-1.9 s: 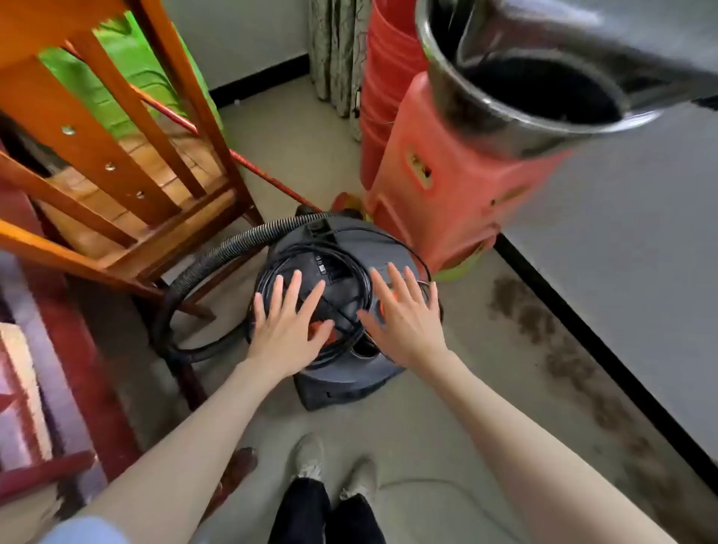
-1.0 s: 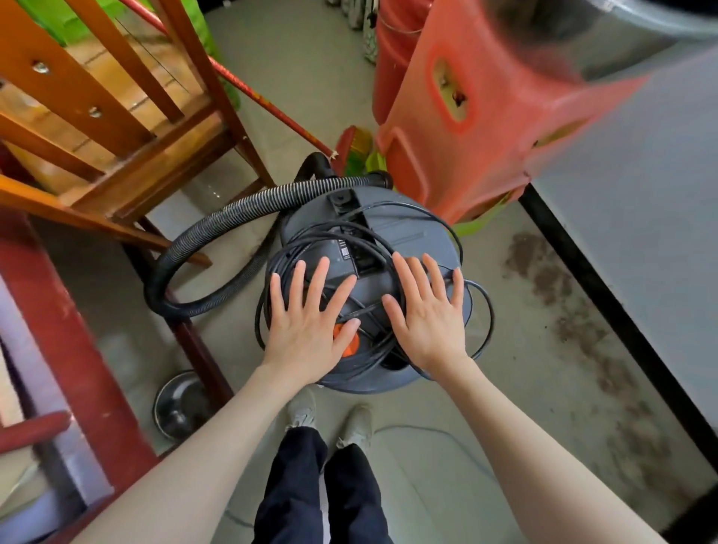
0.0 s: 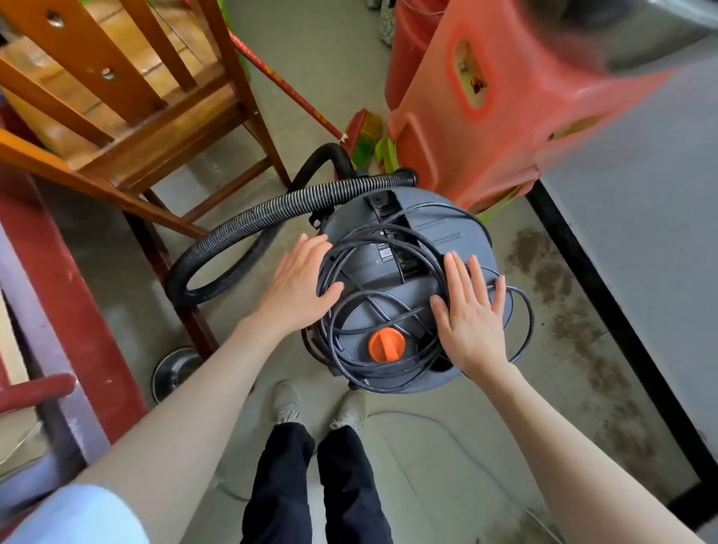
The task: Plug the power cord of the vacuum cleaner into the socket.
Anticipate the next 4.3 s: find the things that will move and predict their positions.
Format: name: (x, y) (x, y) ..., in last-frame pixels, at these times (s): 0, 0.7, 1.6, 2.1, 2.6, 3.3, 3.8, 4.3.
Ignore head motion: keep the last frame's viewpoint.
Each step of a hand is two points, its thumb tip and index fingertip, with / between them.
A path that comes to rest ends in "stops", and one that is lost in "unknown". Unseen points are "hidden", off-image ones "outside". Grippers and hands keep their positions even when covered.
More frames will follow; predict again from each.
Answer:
black power cord with plug: (379, 297) (374, 330) outside hidden hidden hidden hidden hidden
left hand: (339, 279)/(329, 237) (335, 276)/(338, 259) (454, 304)/(467, 309) (567, 470)/(579, 431) outside unknown
right hand: (436, 293)/(447, 254) (400, 316)/(414, 286) (515, 338)/(564, 372) outside unknown

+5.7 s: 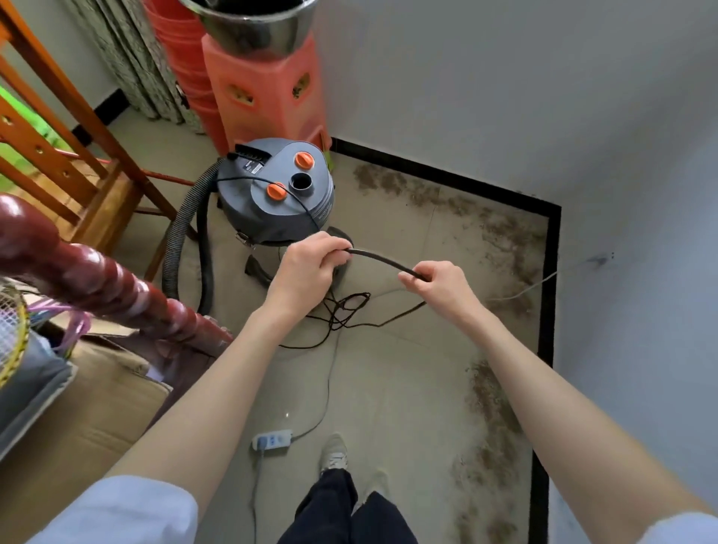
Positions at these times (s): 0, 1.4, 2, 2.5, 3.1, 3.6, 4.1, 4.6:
black power cord with plug: (346, 308) (341, 365) (336, 348) (339, 350) (346, 347) (351, 349) stops
left hand: (340, 251)/(348, 246) (299, 479)/(301, 477) (279, 438)/(281, 429) (270, 434)/(270, 422) (258, 446)/(255, 430) (262, 450)/(260, 431) (267, 449)/(265, 430) (266, 450)/(266, 431)
right hand: (398, 272)/(416, 292) (333, 471)/(336, 486) (290, 431)/(288, 432) (280, 428)/(278, 433) (271, 431)/(270, 426) (273, 432)/(273, 429) (276, 437)/(279, 431) (272, 435)/(273, 439)

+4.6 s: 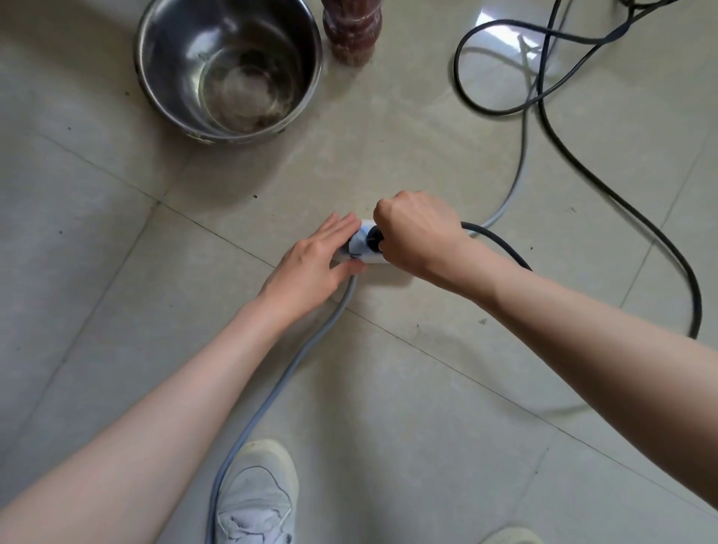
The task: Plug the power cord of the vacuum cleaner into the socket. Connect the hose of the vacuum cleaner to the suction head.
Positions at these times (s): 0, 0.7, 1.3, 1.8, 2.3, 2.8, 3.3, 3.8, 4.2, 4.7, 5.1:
black power cord with plug: (544, 118) (539, 95) (570, 53) stops
left hand: (357, 262)/(359, 214) (348, 245)/(347, 209) unknown

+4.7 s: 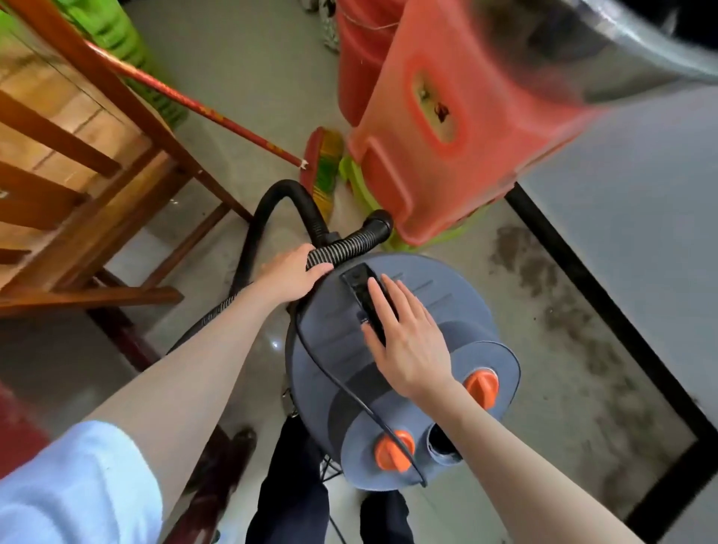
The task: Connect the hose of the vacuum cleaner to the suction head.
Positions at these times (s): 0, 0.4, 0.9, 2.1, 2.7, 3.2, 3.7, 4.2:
ribbed vacuum hose with nozzle: (230, 301) (285, 275) (386, 406) hidden hidden hidden outside hidden
left hand: (330, 261)/(315, 253) (328, 266)/(316, 240) (424, 427)/(413, 353) (584, 470)/(405, 353) outside/(622, 218) unknown
right hand: (364, 320)/(373, 284) (394, 280)/(393, 274) (494, 269)/(470, 270) outside outside outside outside outside

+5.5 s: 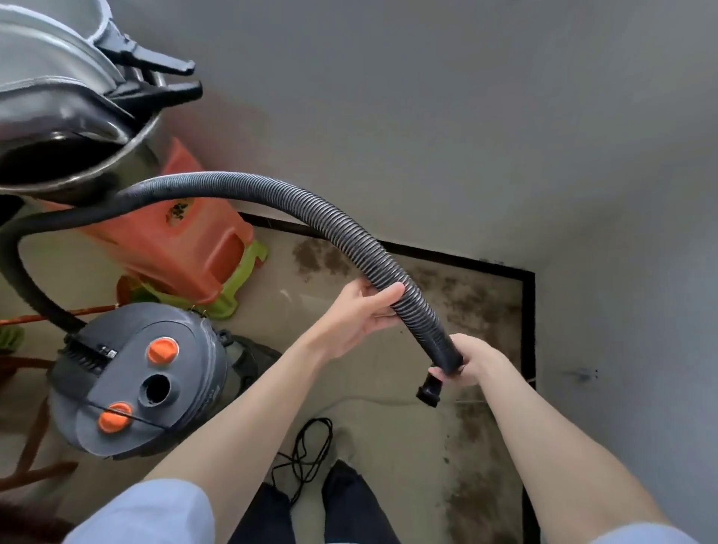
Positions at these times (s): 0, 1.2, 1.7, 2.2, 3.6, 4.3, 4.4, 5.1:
black power cord with plug: (305, 454) (305, 454) (305, 454) (305, 454) (305, 454) (305, 454) (303, 449) (291, 458)
ribbed vacuum hose with nozzle: (303, 205) (412, 368) (426, 386) (357, 396) (180, 486) (177, 490) (178, 489) (162, 503)
left hand: (400, 289)/(407, 287) (510, 230)/(507, 258) (494, 243)/(497, 256) (387, 310)/(390, 300) (122, 411)/(109, 421) (117, 414)/(105, 418) (116, 403)/(101, 414) (67, 474)/(64, 471)
right hand: (437, 345)/(433, 351) (491, 275)/(524, 261) (538, 257)/(520, 258) (406, 226)/(398, 240) (190, 359)/(195, 363) (183, 367)/(190, 369) (188, 367)/(193, 369) (175, 375)/(181, 378)

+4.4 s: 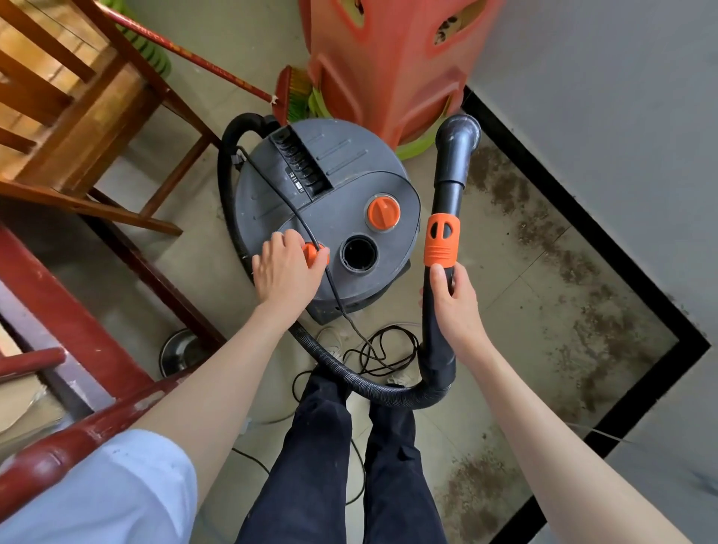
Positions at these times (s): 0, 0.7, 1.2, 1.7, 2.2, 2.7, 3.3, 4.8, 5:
black power cord with plug: (376, 350) (364, 351) (397, 359) stops
ribbed vacuum hose with nozzle: (370, 390) (352, 395) (365, 413) outside outside (705, 407) hidden (572, 354) (535, 353)
left hand: (323, 247)/(299, 246) (239, 282)/(236, 276) (347, 243)/(350, 237) outside outside (689, 454)/(708, 369) unknown
right hand: (432, 264)/(427, 267) (416, 265)/(413, 270) (445, 277)/(439, 280) outside/(671, 362) outside outside unknown

